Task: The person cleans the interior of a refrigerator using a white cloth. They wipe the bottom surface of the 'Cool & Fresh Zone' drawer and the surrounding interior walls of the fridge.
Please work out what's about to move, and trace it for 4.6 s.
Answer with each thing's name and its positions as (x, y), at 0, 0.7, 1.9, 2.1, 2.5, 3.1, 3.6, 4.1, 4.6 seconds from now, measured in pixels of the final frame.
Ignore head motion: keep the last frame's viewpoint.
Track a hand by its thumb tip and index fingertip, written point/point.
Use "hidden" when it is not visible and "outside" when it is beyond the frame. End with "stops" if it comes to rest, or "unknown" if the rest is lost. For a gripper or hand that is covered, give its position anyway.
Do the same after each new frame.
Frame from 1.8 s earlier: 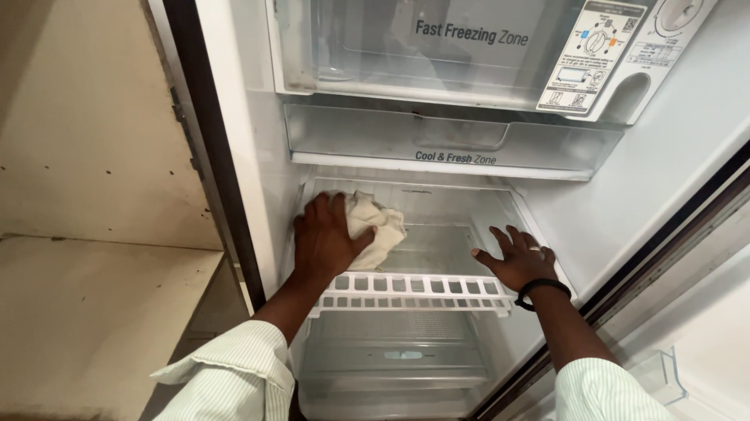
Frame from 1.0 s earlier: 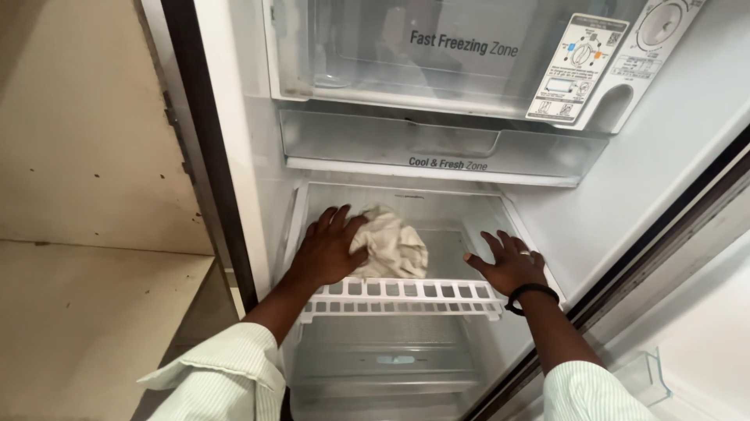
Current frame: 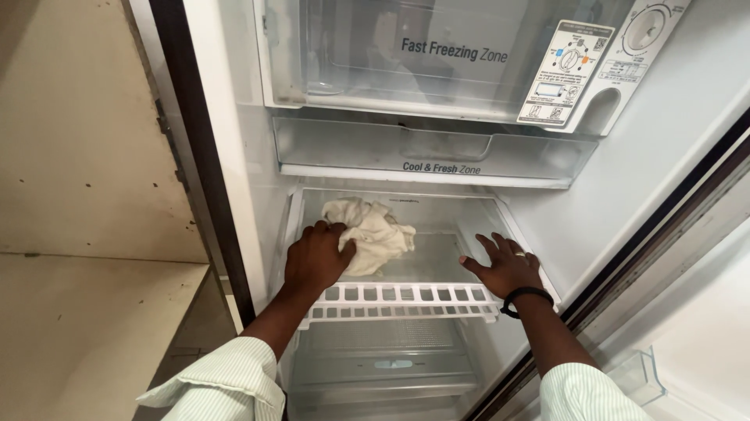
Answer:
white cloth: (370, 235) (377, 241) (376, 239) (385, 250) (393, 254) (377, 240) (370, 236) (381, 238) (388, 246)
left hand: (350, 244)/(345, 228) (357, 250)/(346, 227) (356, 250)/(347, 229) (359, 258)/(363, 233) (359, 263)/(366, 240) (356, 253)/(347, 242) (350, 249)/(345, 233) (347, 250)/(353, 232) (349, 252)/(352, 235)

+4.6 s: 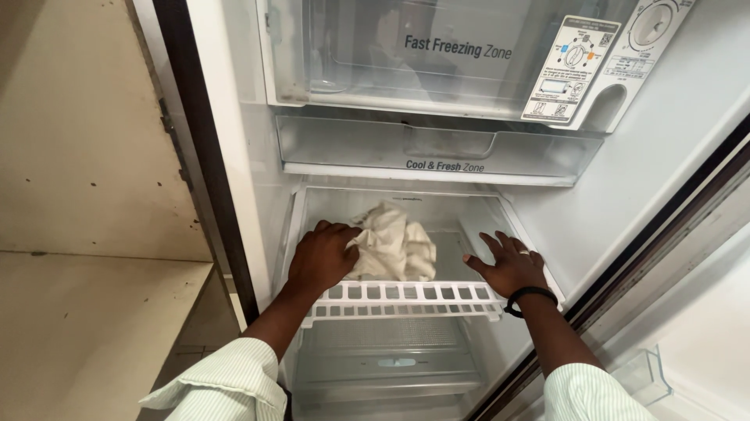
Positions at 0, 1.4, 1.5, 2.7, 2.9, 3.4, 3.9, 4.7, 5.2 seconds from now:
white cloth: (391, 243) (387, 243) (390, 243) (386, 241) (391, 250) (395, 246) (392, 243) (391, 239) (449, 237)
left hand: (353, 249)/(355, 232) (355, 247)/(349, 231) (355, 247)/(349, 230) (351, 247)/(346, 233) (357, 249)/(356, 231) (383, 273)/(363, 213) (387, 276)/(363, 212) (383, 271)/(361, 218) (377, 256)/(354, 224)
right hand: (464, 259)/(485, 234) (465, 260)/(486, 234) (465, 260)/(485, 234) (466, 259)/(485, 234) (465, 259)/(486, 233) (399, 250)/(430, 216) (424, 222)/(435, 220) (401, 224)/(409, 199) (416, 239)/(426, 215)

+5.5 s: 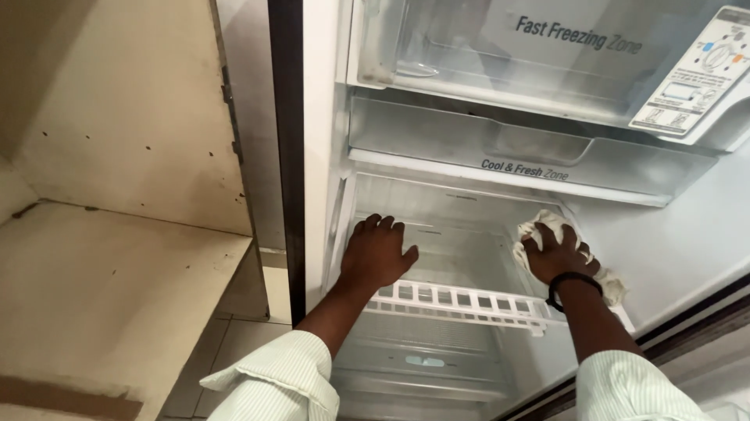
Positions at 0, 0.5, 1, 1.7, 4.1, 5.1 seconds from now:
white cloth: (557, 249) (424, 194) (528, 214) (526, 213) (547, 266) (474, 214)
left hand: (413, 250)/(394, 234) (402, 244)/(386, 204) stops
right hand: (523, 241)/(538, 224) (386, 198)/(391, 177) (485, 194)/(499, 183) (502, 196)/(502, 210) (511, 280)/(521, 249) (428, 215)/(441, 192)

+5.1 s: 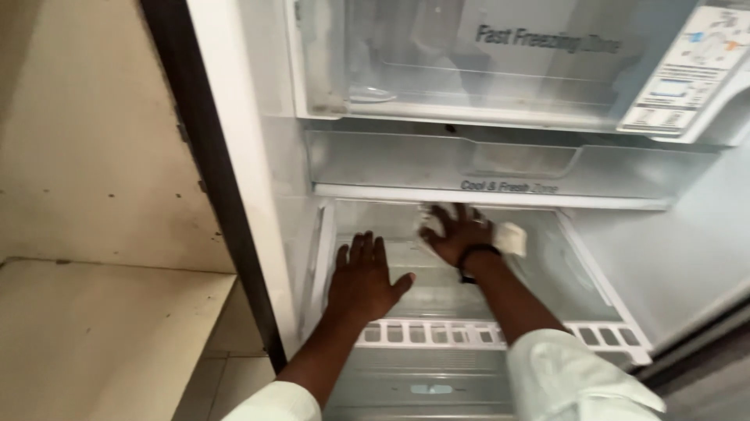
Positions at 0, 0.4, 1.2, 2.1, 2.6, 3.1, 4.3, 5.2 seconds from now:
white cloth: (471, 229) (436, 215) (565, 295) (527, 282) (579, 284) (573, 286) (562, 300) (544, 273)
left hand: (411, 277)/(377, 236) (407, 270)/(366, 233) (407, 267)/(380, 233) (403, 270)/(385, 237) (405, 270)/(386, 237) (401, 271)/(382, 237) (403, 272)/(383, 239) (387, 267)/(380, 239)
right hand: (421, 234)/(434, 207) (388, 223)/(393, 208) (523, 306)/(542, 273) (485, 296)/(494, 261) (529, 289)/(551, 260) (522, 291)/(547, 264) (523, 314)/(529, 289) (493, 282)/(515, 252)

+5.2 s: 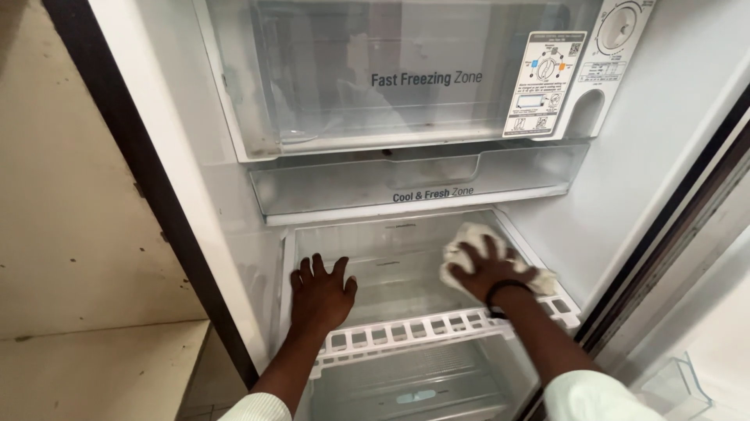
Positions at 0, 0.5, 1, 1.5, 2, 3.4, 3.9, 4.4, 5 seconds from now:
white cloth: (484, 257) (474, 286) (401, 320) (508, 305) (390, 286) hidden hidden (402, 297) (438, 296)
right hand: (444, 273)/(459, 245) (442, 308)/(453, 281) (379, 345)/(378, 312) (479, 320)/(483, 293) (371, 303)/(369, 288) unknown

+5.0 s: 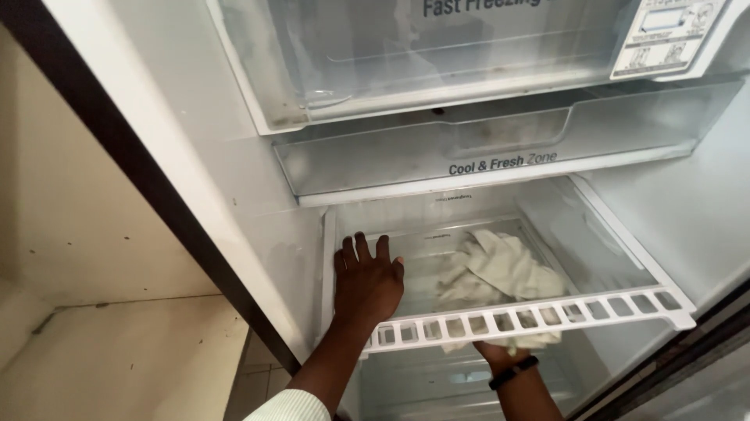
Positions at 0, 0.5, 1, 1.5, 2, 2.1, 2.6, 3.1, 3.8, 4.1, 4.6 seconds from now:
white cloth: (498, 284) (499, 260) (501, 260) (479, 265) (485, 289) (490, 309) (521, 389) (499, 402) (545, 409) (555, 388) (514, 348)
left hand: (397, 260)/(380, 237) (400, 258)/(382, 233) (400, 257)/(382, 232) (397, 259)/(380, 234) (403, 256)/(385, 232) (404, 256)/(386, 232) (402, 258)/(384, 233) (401, 258)/(383, 234) (445, 280)/(433, 261) (553, 352)/(540, 324) (514, 242)/(530, 281)
right hand: (533, 307)/(497, 291) (525, 312)/(488, 293) (517, 296)/(480, 275) (512, 284)/(475, 260) (513, 301)/(485, 287) (511, 309)/(486, 296) (515, 374)/(502, 362) (505, 372)/(504, 366) (605, 356)/(612, 341) (641, 284)/(652, 269) (516, 338)/(509, 303)

